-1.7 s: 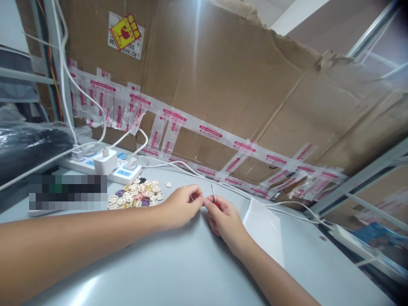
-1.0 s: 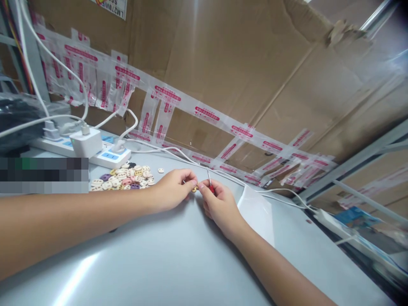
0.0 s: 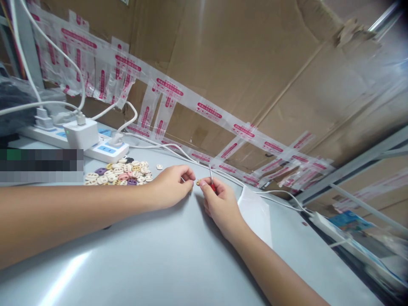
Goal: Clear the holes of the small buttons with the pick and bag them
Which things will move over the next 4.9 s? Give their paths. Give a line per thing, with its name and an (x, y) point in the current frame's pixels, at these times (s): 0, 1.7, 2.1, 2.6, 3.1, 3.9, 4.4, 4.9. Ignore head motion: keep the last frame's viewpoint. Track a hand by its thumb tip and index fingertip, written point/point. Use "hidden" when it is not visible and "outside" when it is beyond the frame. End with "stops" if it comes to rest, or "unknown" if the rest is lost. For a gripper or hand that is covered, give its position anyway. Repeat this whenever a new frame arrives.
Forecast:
left hand: (194, 183)/(195, 184) (186, 188)/(193, 189) (188, 183)/(191, 190) (189, 180)/(195, 181) (192, 186)/(191, 175) (195, 181)/(195, 175) stops

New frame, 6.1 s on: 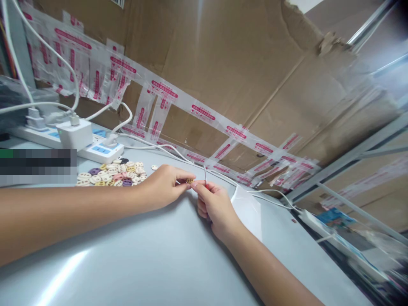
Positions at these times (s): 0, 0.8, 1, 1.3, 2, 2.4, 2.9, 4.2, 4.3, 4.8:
small red and blue screwdriver pick: (207, 184) (207, 184) (206, 184) (205, 183) (212, 185) (212, 194) hidden (206, 207) stops
left hand: (192, 184)/(200, 182) (191, 187)/(197, 191) (192, 188)/(198, 190) (191, 186)/(196, 190) (192, 188)/(196, 188) (192, 191)/(194, 191) (192, 189)/(190, 194) (184, 202)/(188, 207) stops
right hand: (191, 183)/(194, 189) (192, 183)/(196, 190) (191, 184)/(195, 190) (193, 183)/(194, 190) (205, 187)/(205, 182) (209, 194)/(211, 197) (195, 185)/(195, 188) (240, 242)/(236, 231) (240, 241)/(238, 228) (243, 244)/(238, 227)

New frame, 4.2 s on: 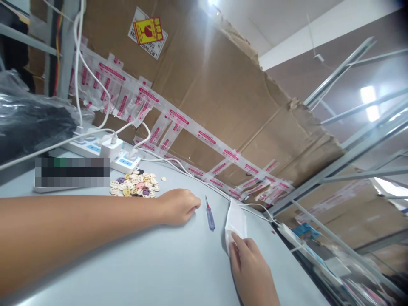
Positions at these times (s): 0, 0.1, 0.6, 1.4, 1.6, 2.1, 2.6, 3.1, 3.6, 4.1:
small red and blue screwdriver pick: (209, 214) (209, 214) (209, 214) (203, 199) (205, 194) (201, 198) (198, 202) (198, 202) (197, 202) (203, 199)
small white button: (164, 178) (164, 178) (164, 178) (181, 180) (185, 180) (189, 187) (190, 192) (189, 194) (189, 194) (190, 189)
left hand: (192, 209)/(194, 214) (192, 209)/(193, 214) (192, 210)/(193, 214) (169, 181)/(172, 182) (184, 182)/(186, 183) (191, 191)/(191, 186) (190, 194)/(193, 191) (190, 196)/(192, 194) (190, 196)/(192, 194) (191, 192)/(192, 192)
right hand: (233, 242)/(229, 235) (233, 242)/(231, 233) (235, 245)/(231, 232) (206, 203)/(203, 204) (204, 197)/(201, 202) (202, 199)/(202, 208) (199, 202)/(198, 214) (198, 203)/(198, 217) (199, 204)/(205, 219) (203, 200)/(208, 215)

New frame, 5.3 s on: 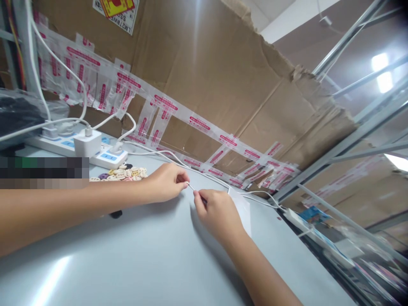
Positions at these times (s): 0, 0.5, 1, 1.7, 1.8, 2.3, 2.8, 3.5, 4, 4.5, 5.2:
small red and blue screwdriver pick: (194, 192) (195, 190) (195, 191) (196, 192) (199, 187) (198, 189) (199, 192) (199, 188) (199, 193) (202, 185) (199, 191)
left hand: (188, 185)/(189, 187) (190, 185)/(188, 185) (190, 187)/(189, 187) (185, 185)/(186, 189) (189, 183)/(189, 185) (192, 181)/(192, 180) (193, 183)/(191, 184) (194, 182)/(195, 179) (194, 184)/(193, 185) (193, 182)/(193, 179) (195, 187)/(195, 185)
right hand: (198, 194)/(204, 210) (198, 192)/(205, 209) (198, 194)/(205, 212) (198, 195)/(201, 210) (201, 191)/(206, 208) (201, 191)/(211, 206) (201, 194)/(208, 209) (202, 191)/(215, 207) (201, 194)/(206, 210) (204, 189)/(212, 207) (201, 194)/(208, 211)

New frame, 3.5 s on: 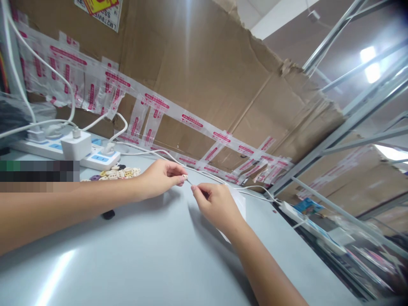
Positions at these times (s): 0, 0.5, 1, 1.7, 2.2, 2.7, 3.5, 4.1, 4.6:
small red and blue screwdriver pick: (192, 185) (192, 190) (194, 182) (192, 188) (193, 186) (192, 188) (205, 186) (208, 183) (205, 186)
small white button: (184, 177) (184, 180) (183, 176) (186, 181) (186, 178) (186, 179) (189, 185) stops
left hand: (187, 180)/(188, 177) (187, 182)/(186, 183) (186, 180)/(186, 177) (188, 184)/(188, 183) (189, 181)/(187, 181) (187, 181)/(187, 180) (193, 189)/(191, 186) (192, 183)/(188, 188) (190, 186)/(185, 190)
right hand: (195, 189)/(208, 203) (194, 192)/(200, 207) (197, 186)/(205, 203) (195, 191)/(201, 208) (196, 190)/(201, 206) (195, 190)/(203, 206) (188, 186)/(192, 192) stops

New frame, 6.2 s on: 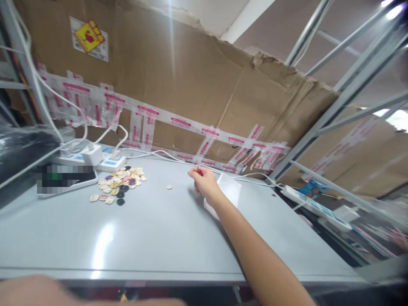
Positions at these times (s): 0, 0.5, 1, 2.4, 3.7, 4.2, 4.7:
small red and blue screwdriver pick: (199, 172) (196, 173) (193, 175) (187, 180) (184, 182) (183, 182) (180, 185)

